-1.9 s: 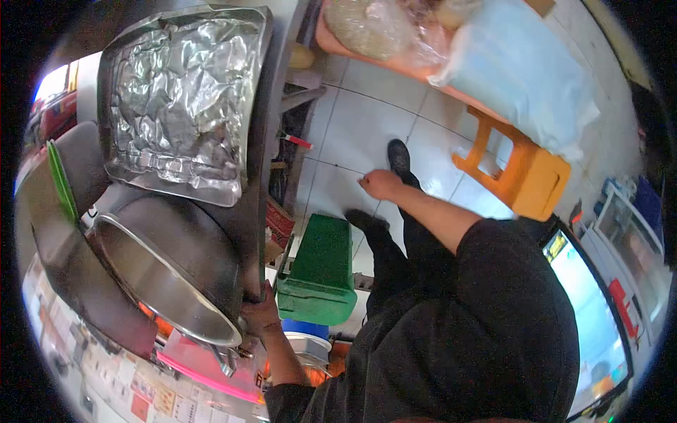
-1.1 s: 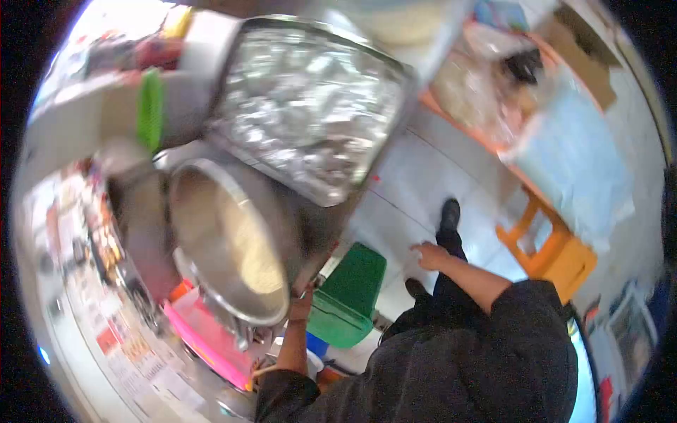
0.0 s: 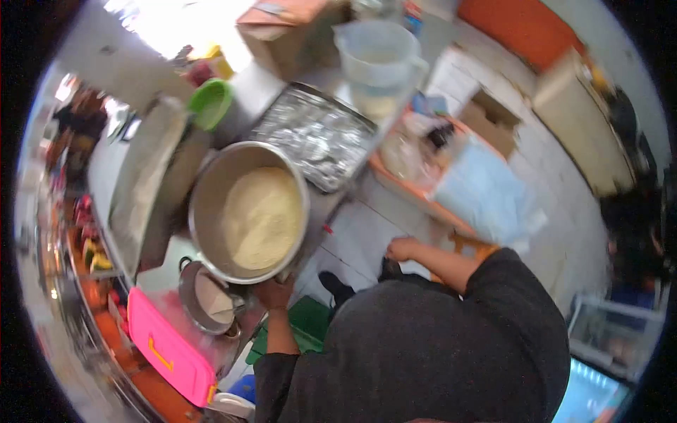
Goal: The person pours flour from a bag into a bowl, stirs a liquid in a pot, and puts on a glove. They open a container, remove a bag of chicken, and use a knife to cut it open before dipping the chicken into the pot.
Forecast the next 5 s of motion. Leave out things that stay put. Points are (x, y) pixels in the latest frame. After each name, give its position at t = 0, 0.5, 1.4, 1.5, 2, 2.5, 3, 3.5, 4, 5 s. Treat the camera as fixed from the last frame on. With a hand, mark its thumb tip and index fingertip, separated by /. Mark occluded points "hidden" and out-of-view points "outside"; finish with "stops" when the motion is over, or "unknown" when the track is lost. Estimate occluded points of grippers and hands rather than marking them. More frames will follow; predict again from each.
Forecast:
clear plastic bag of flour: (420, 124) (420, 124) (420, 124) (420, 124) (420, 120) (450, 94) (447, 92) (234, 250) (221, 286) (208, 291)
left hand: (293, 275)/(268, 262) (293, 280)/(268, 275) (327, 304)/(318, 299) (333, 300)/(324, 296) (348, 289)/(339, 287) (366, 217)/(362, 217) (335, 216)/(327, 185) (268, 288)/(259, 257) (227, 317)/(235, 290) (211, 328)/(214, 300)
right hand: (388, 257)/(390, 254) (439, 272)/(434, 265) (410, 156)/(412, 157) (415, 135)/(417, 143) (424, 115)/(423, 127) (459, 84)/(460, 96) (490, 67)/(484, 59) (159, 274)/(168, 262) (158, 308)/(165, 310) (150, 310)/(158, 310)

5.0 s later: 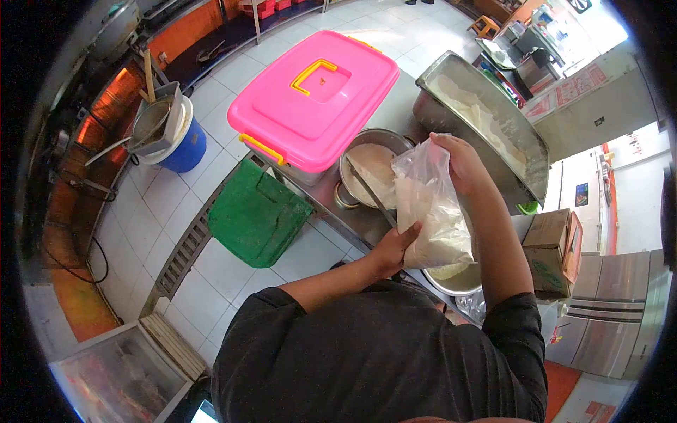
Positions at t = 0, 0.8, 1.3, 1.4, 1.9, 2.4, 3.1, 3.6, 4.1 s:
clear plastic bag of flour: (432, 209) (435, 209) (445, 191) (450, 190) (446, 164) (480, 211) (534, 343) (560, 253) (534, 230)
left hand: (417, 221)/(431, 221) (417, 221)/(427, 219) (420, 212)/(409, 190) (418, 212)/(407, 184) (411, 186)/(398, 156) (430, 219)/(425, 185) (469, 289)/(477, 270) (428, 324)/(431, 303) (296, 335)/(289, 325)
right hand: (435, 132)/(432, 143) (466, 142)/(454, 146) (509, 162)/(495, 158) (514, 186)/(502, 183) (502, 167)/(495, 178) (540, 228)/(534, 234) (554, 330)/(548, 334) (578, 248)/(573, 248) (548, 230)/(547, 230)

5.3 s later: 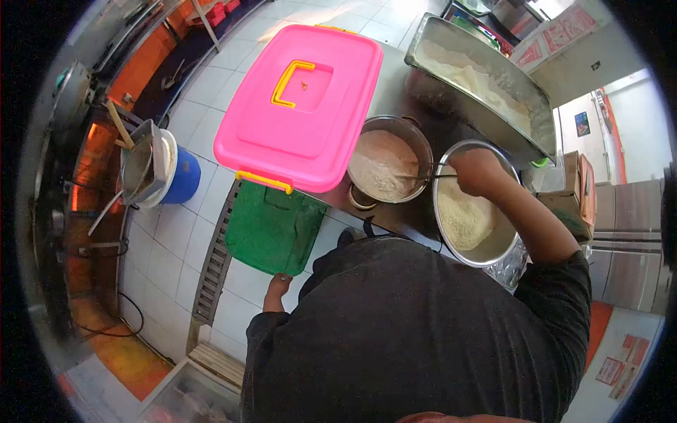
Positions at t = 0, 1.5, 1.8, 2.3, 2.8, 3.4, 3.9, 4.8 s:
metal tongs: (425, 176) (405, 187) (391, 146) (388, 143) (378, 163) (376, 156) (407, 169) (402, 156)
left hand: (292, 277)/(287, 277) (296, 266)/(291, 268) (292, 262)/(289, 264) (291, 266)/(291, 260) (292, 272)/(292, 272) (291, 277)/(289, 275) (290, 269)/(285, 265) (292, 273)/(289, 270)
right hand: (467, 178)/(462, 169) (440, 182)/(441, 179) (427, 159)/(428, 159) (424, 157)/(428, 157) (416, 161)/(417, 160) (412, 162)/(414, 163) (443, 172)/(445, 170) (440, 169)/(442, 167)

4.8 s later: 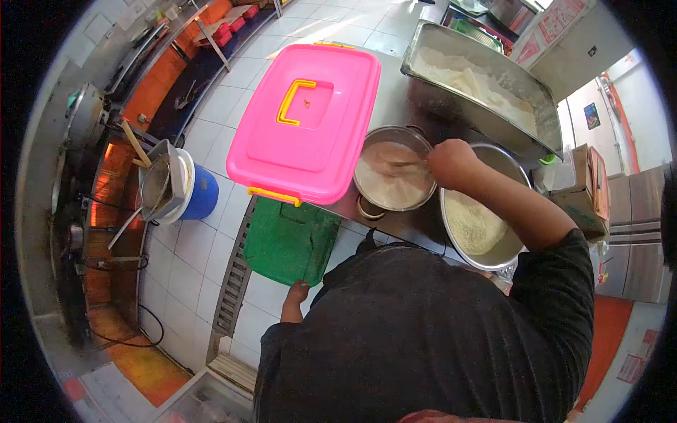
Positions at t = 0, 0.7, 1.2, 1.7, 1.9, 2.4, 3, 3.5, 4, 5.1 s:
metal tongs: (408, 165) (421, 173) (409, 191) (419, 191) (384, 174) (399, 179) (395, 191) stops
left hand: (310, 284)/(306, 281) (311, 287)/(309, 290) (311, 292)/(311, 286) (309, 290)/(306, 283) (312, 290)/(310, 283) (310, 284)/(309, 283) (360, 270)/(362, 267) (386, 268)/(385, 263) (462, 306)/(461, 303) (288, 383)/(278, 382)
right hand: (443, 175)/(445, 173) (450, 172)/(451, 170) (441, 185)/(443, 184) (439, 179)/(440, 177) (418, 168)/(419, 167) (431, 172)/(430, 170) (482, 242)/(484, 221) (469, 360)/(469, 354) (484, 325)/(484, 317) (344, 358)/(346, 341)

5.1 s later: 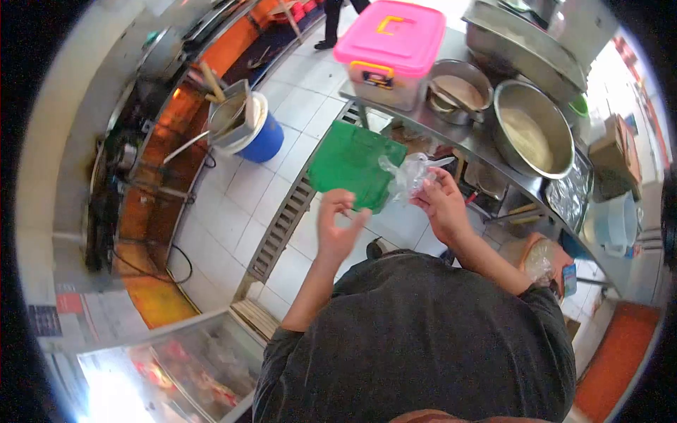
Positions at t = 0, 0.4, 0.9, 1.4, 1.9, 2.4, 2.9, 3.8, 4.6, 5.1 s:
pink lid with yellow handle: (391, 35) (391, 35) (391, 35) (391, 35) (391, 35) (391, 35) (391, 35) (391, 39) (393, 53) (390, 30)
left hand: (361, 203)/(352, 196) (310, 213)/(310, 206) (332, 198)/(330, 178) (334, 165)/(335, 152) (311, 162)/(340, 147) (301, 177)/(306, 157) (250, 162)/(273, 147) (368, 60)/(372, 67) (362, 70)/(365, 77) (370, 43)/(381, 50)
right hand: (426, 180)/(428, 169) (351, 159)/(350, 154) (345, 199)/(337, 190) (366, 194)/(356, 184) (356, 190)/(350, 182) (321, 212)/(315, 205) (295, 233)/(288, 228) (407, 8)/(406, 2) (425, 10)/(430, 10) outside

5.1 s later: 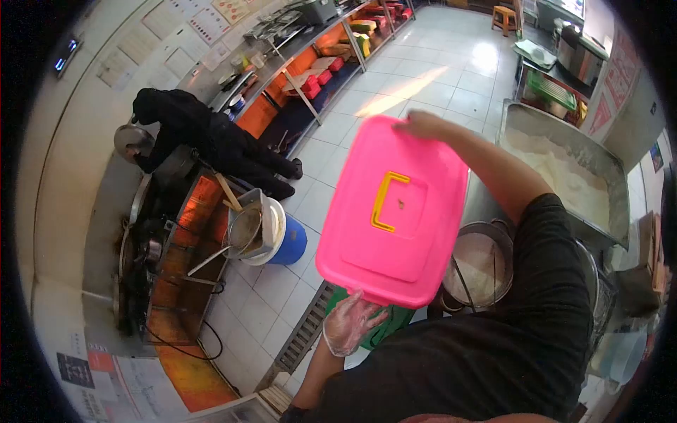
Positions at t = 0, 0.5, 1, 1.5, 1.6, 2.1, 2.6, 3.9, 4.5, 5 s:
pink lid with yellow handle: (394, 211) (407, 42) (441, 117) (454, 144) (456, 144) (460, 164) stops
clear plastic storage container: hidden (400, 215) (395, 230) (381, 246) (379, 248) (382, 248) (379, 250) (401, 244) (408, 254) (390, 239)
left hand: (356, 292)/(373, 285) (403, 295)/(391, 271) (384, 318)/(364, 298) (367, 317)/(351, 303) (355, 305)/(336, 288) (342, 295)/(311, 286) (348, 301)/(315, 285) (400, 301)/(389, 293) (413, 302)/(396, 300) (403, 264)/(397, 257)
right hand: (393, 130)/(411, 128) outside (424, 120)/(431, 106) (457, 163)/(454, 159) (457, 178)/(456, 175) (474, 203)/(474, 197) (451, 254)/(456, 241) (647, 301)/(651, 296) (655, 262)/(657, 260) unknown

